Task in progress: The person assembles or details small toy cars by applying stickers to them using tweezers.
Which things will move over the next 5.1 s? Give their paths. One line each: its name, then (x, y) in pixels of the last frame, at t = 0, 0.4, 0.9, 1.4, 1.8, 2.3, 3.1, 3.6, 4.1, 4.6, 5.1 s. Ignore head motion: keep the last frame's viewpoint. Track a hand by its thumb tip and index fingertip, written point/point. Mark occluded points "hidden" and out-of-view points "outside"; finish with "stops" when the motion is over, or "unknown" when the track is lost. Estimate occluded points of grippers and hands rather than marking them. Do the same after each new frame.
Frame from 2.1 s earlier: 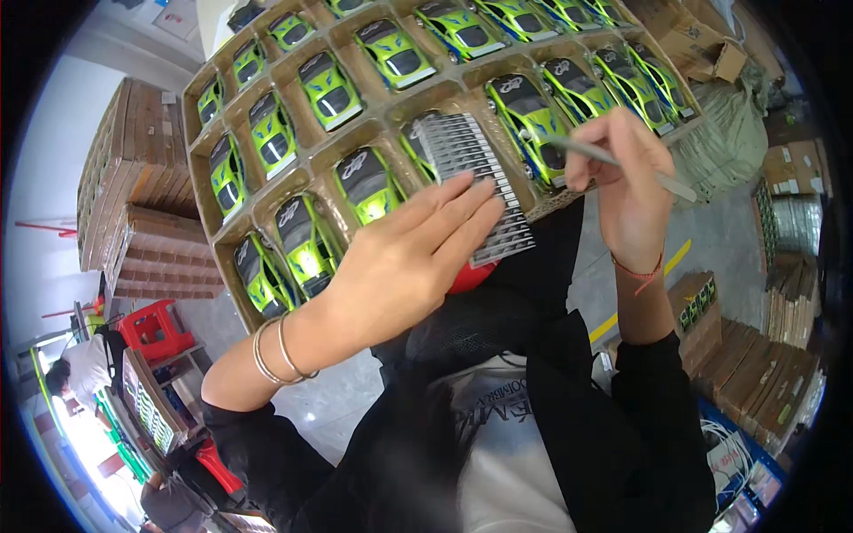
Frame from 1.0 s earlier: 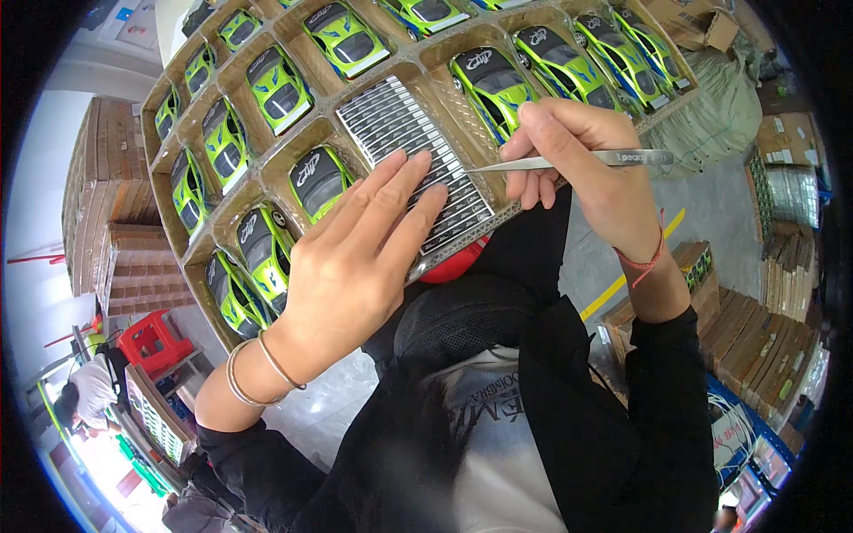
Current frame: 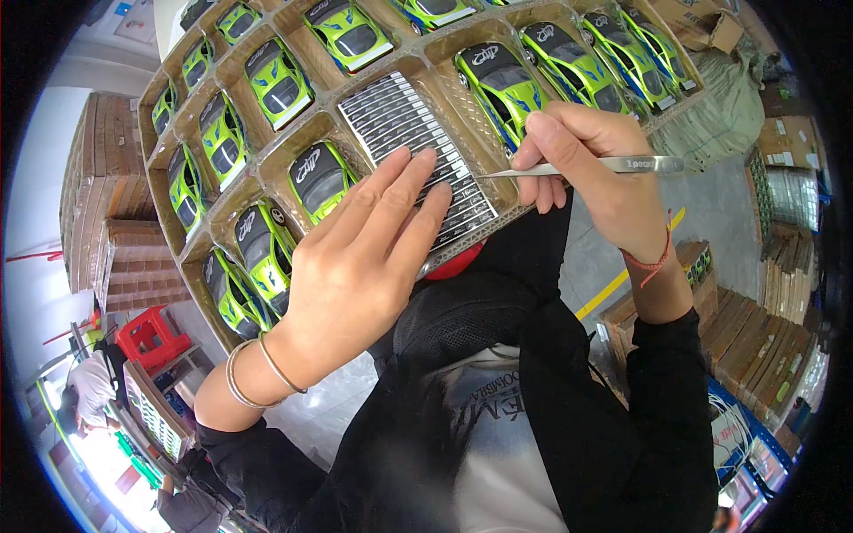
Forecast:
metal tweezers: (584, 167) (666, 126) (686, 131) (636, 156) (633, 186) (620, 181) (621, 182) (684, 108) (722, 126) (714, 144) (613, 182)
green toy car: (504, 93) (504, 93) (547, 87) (425, 160) (454, 170) (455, 170) (456, 169) (482, 143) (518, 88) stops
green toy car: (572, 68) (572, 68) (572, 68) (572, 68) (572, 68) (572, 68) (572, 68) (572, 68) (572, 68) (584, 66) (353, 62)
left hand: (390, 234)/(442, 188) (477, 183)/(517, 147) (540, 124)/(573, 111) (420, 188)/(423, 52) (444, 200)/(457, 91) unknown
right hand: (537, 122)/(525, 169) (693, 95)/(642, 110) (722, 113)/(682, 117) (708, 113)/(635, 144) (712, 148)/(614, 184) (689, 147)/(599, 184) (679, 142)/(594, 184) (745, 85)/(696, 104) (758, 121)/(730, 112) (758, 136)/(733, 136) (580, 138)/(551, 175)

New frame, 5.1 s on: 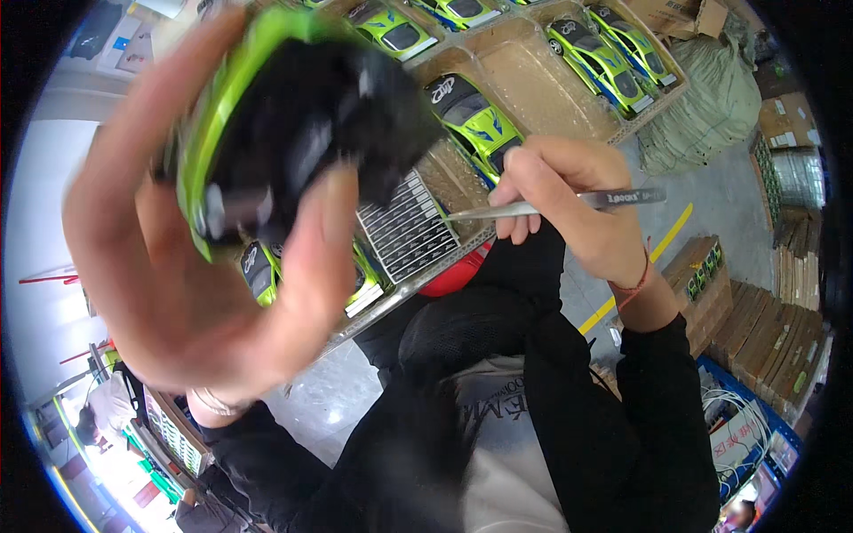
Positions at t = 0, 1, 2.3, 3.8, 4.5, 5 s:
metal tweezers: (560, 204) (547, 202) (581, 267) (755, 154) (739, 167) (654, 221)
green toy car: (300, 133) (384, 222) hidden (544, 69) (540, 94) (540, 94)
green toy car: (598, 65) (598, 65) (598, 65) (598, 65) (608, 75) outside
left hand: (349, 163)/(206, 10) (377, 265)/(325, 186) unknown
right hand: (517, 167)/(501, 203) (497, 152)/(491, 204) (658, 170)/(582, 255) (785, 148)/(766, 146) (770, 159)/(752, 164) (705, 178)/(655, 199)

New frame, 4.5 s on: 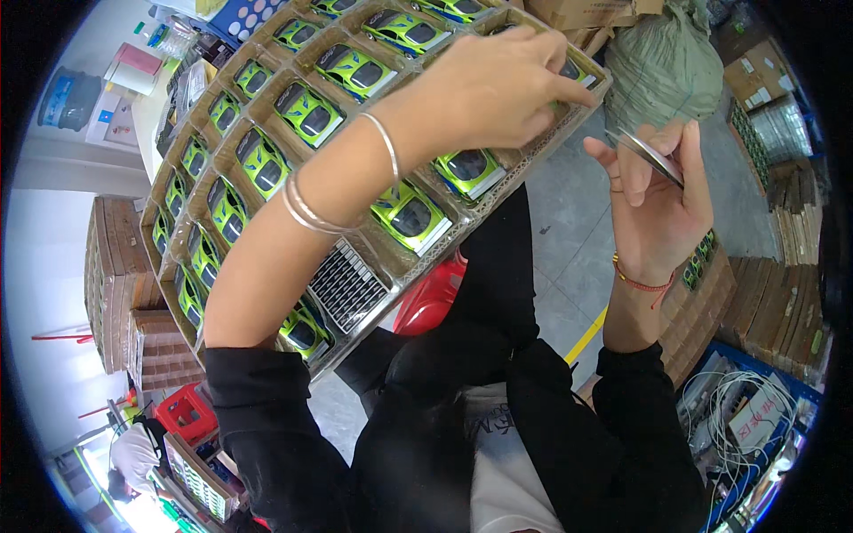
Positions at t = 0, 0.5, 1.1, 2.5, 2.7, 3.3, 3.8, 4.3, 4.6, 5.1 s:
metal tweezers: (653, 157) (524, 254) (439, 247) (436, 243) (437, 250) (441, 240) (438, 242) (421, 286) (393, 313) (404, 319)
green toy car: (513, 100) (325, 87) (297, 291) (296, 281) (298, 280) (308, 272) (315, 272) (322, 272) (341, 300) (348, 311)
left hand: (532, 108)/(571, 88) (362, 44)/(370, 10) (287, 316)/(237, 249) (282, 308)/(228, 243) (286, 309)/(229, 244) (293, 309)/(225, 245) unknown
right hand: (697, 132)/(665, 150) (574, 194)/(525, 231) (383, 222)/(405, 253) (387, 217)/(407, 252) (388, 227)/(409, 258) (393, 211)/(406, 248) (388, 215)/(406, 251) (411, 234)/(408, 282) (427, 245)/(398, 303) (418, 257)/(407, 311)

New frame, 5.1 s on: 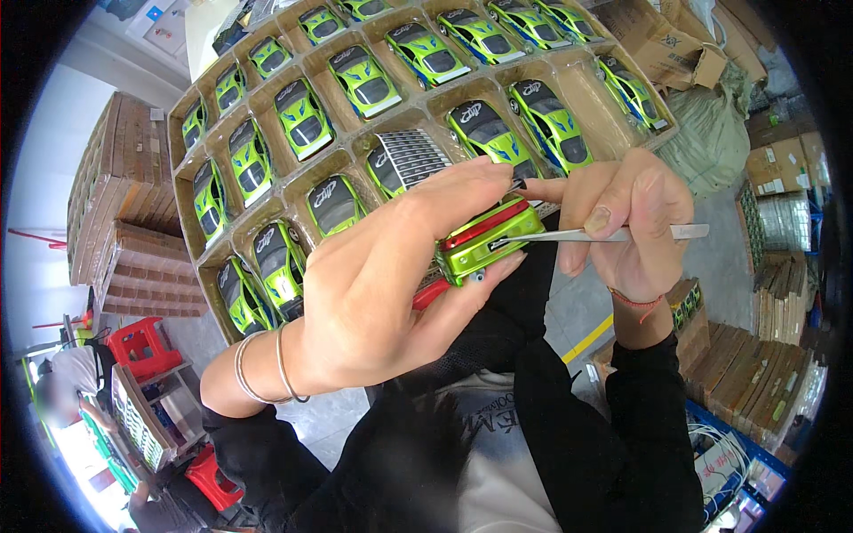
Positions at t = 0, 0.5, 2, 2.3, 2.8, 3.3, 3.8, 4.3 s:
metal tweezers: (609, 235) (614, 234) (719, 200) (645, 229) (575, 215) (575, 209) (578, 208) (613, 232)
green toy car: (486, 236) (485, 224) (599, 105) stops
green toy car: (632, 93) (632, 93) (657, 111) (621, 127) (464, 206) (471, 199) (476, 203) (491, 230)
left hand: (496, 262)/(491, 173) (494, 266)/(488, 241) (672, 102)/(683, 94) (635, 22)/outside (457, 225)/(463, 143) (466, 229)/(474, 144) (468, 225)/(478, 141) (482, 262)/(485, 164)
right hand: (665, 181)/(598, 233) (665, 178)/(603, 231) (748, 202)/(730, 200) (658, 194)/(623, 215) (543, 177)/(534, 215) (540, 169)/(531, 213) (535, 177)/(531, 217) (682, 179)/(638, 224)

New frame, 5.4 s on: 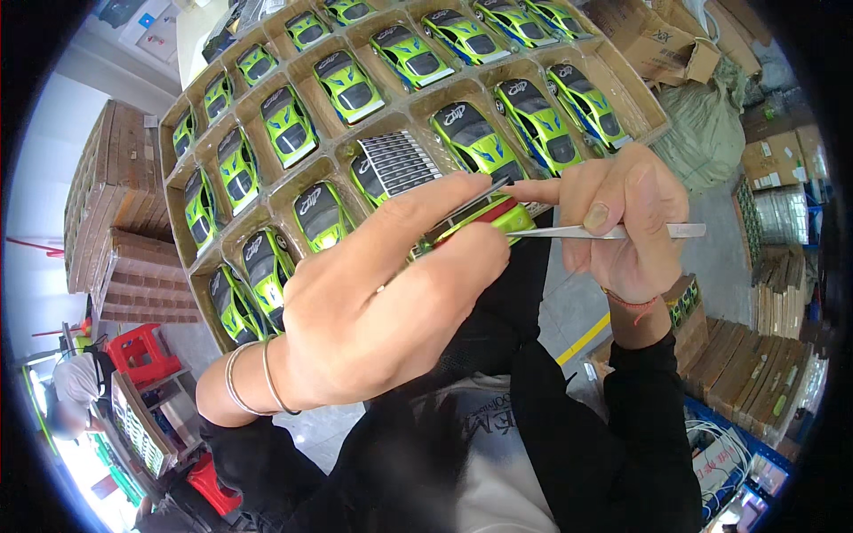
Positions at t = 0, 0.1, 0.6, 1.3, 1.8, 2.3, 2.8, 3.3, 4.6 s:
metal tweezers: (606, 232) (606, 235) (769, 205) (711, 194) (627, 204) (571, 218) (562, 222) (562, 217) (599, 231)
green toy car: (477, 224) (473, 227) (569, 137) (622, 89) stops
green toy car: (554, 19) (554, 19) (554, 19) (576, 28) (528, 71) (425, 178) (439, 184) (445, 201) (459, 237)
left hand: (473, 277)/(475, 232) (475, 277)/(482, 246) (689, 124)/(701, 112) (574, 31)/(584, 25) outside (423, 227)/(443, 159) (434, 233)/(466, 182) (441, 233)/(432, 135) (477, 271)/(477, 180)
right hand: (656, 174)/(599, 228) (664, 173)/(609, 222) (788, 221)/(781, 213) (742, 194)/(726, 197) (643, 166)/(614, 194) (543, 177)/(533, 219) (529, 179)/(521, 225) (532, 178)/(524, 222) (652, 171)/(600, 225)

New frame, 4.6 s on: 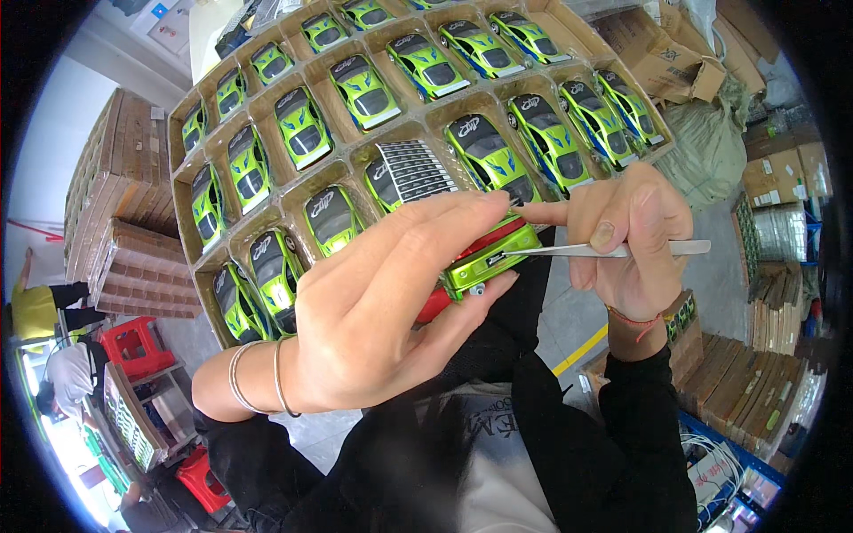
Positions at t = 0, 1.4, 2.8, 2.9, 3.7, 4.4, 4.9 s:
metal tweezers: (608, 249) (672, 212) (523, 227) (520, 226) (526, 235) (521, 303) (499, 311)
black and white sticker sheet: (422, 183) (422, 183) (422, 275) (417, 272) (406, 281) (408, 295) (414, 283)
green toy car: (486, 253) (583, 37) (553, 30) stops
left hand: (488, 283)/(496, 197) (584, 47)/(579, 36) (401, 310)/(405, 228) (405, 307)/(406, 222) (365, 312)/(353, 266) (391, 305)/(389, 288) (404, 302)/(401, 273)
right hand: (660, 195)/(608, 244) (706, 191)/(675, 203) (474, 269)/(457, 228) (472, 264)/(458, 227) (454, 276)/(498, 243) (438, 294)/(451, 257) (433, 294)/(440, 271)

